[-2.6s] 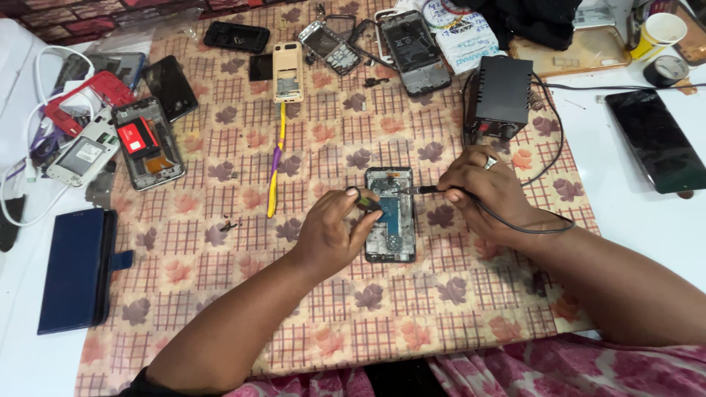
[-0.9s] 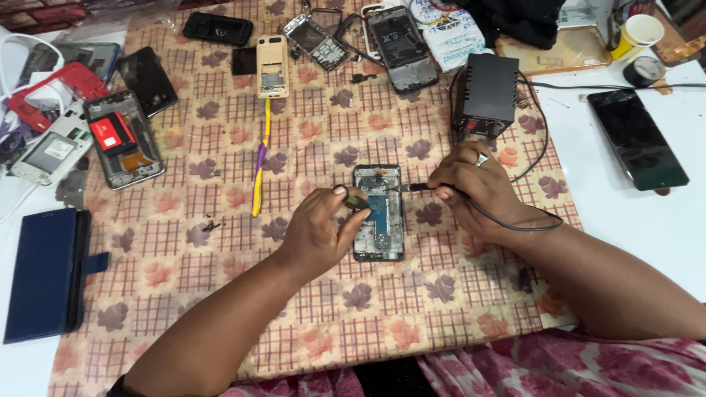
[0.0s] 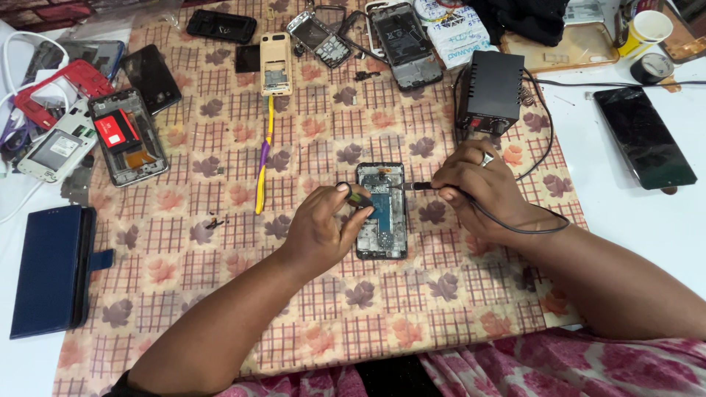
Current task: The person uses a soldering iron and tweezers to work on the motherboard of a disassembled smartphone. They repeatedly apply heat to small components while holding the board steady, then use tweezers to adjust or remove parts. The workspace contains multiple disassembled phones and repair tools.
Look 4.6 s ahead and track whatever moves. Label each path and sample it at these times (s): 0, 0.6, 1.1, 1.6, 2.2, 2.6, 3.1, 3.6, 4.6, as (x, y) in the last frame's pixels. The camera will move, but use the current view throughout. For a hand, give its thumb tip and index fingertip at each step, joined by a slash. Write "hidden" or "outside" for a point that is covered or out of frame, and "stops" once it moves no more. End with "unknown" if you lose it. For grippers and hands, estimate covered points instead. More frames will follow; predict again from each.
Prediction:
right hand: (440, 185)/(441, 183) (438, 186)/(439, 183) (434, 193)/(438, 189) (441, 187)/(440, 182) (440, 186)/(439, 183) (435, 203)/(435, 200) (444, 173)/(445, 172) (448, 172)/(449, 170) (444, 177)/(444, 177)

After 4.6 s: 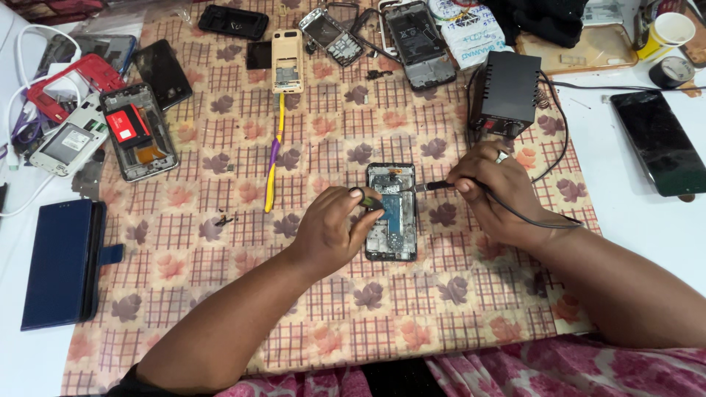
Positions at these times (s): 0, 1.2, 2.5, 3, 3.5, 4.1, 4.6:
black corded soldering iron: (446, 184) (441, 186) (437, 191) stops
right hand: (458, 178)/(457, 179) (452, 184)/(451, 180) (445, 191)/(447, 188) (443, 197)/(446, 194) (449, 192)/(449, 188) stops

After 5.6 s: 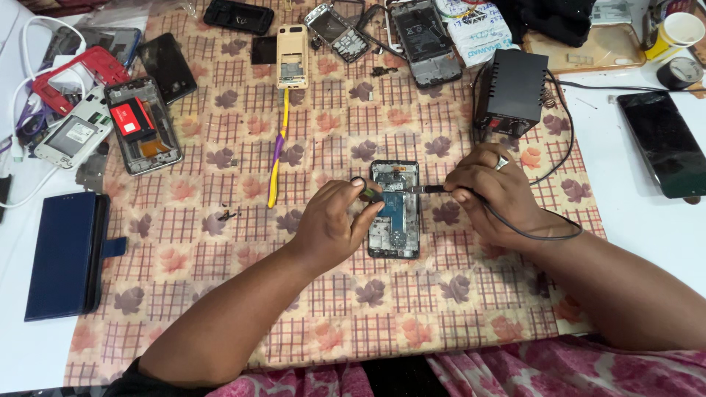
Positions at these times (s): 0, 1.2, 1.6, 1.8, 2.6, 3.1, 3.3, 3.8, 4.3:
black corded soldering iron: (442, 189) (450, 190) (449, 190) (449, 190) (454, 187) stops
right hand: (455, 186)/(452, 184) (460, 187)/(459, 185) (459, 188)/(458, 186) (459, 188)/(458, 186) (465, 181)/(463, 178) (464, 181)/(462, 179) (464, 182)/(463, 180) (466, 182)/(463, 182) (474, 178)/(468, 177)

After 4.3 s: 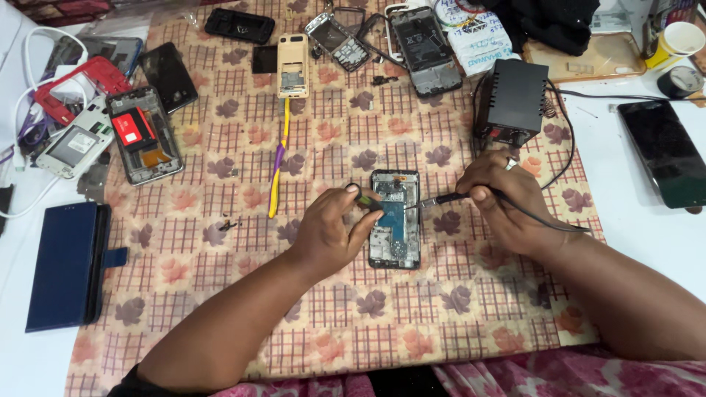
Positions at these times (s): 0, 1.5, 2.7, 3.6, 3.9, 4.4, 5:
black corded soldering iron: (458, 195) (462, 177) (445, 166) (450, 174) (451, 172) (457, 175) (453, 182)
green and black precision screwdriver: (366, 201) (358, 193) (356, 186) (361, 195) stops
left hand: (378, 215)/(356, 192) (372, 212)/(344, 182) (369, 203)/(351, 174) (373, 207)/(350, 185) (370, 209)/(343, 185) (371, 213)/(345, 187) (373, 212)/(352, 180)
right hand: (473, 188)/(467, 186) (471, 169)/(464, 161) (450, 163)/(447, 160) (458, 168)/(454, 167) (460, 169)/(458, 166) (464, 170)/(459, 168) (462, 178)/(459, 174)

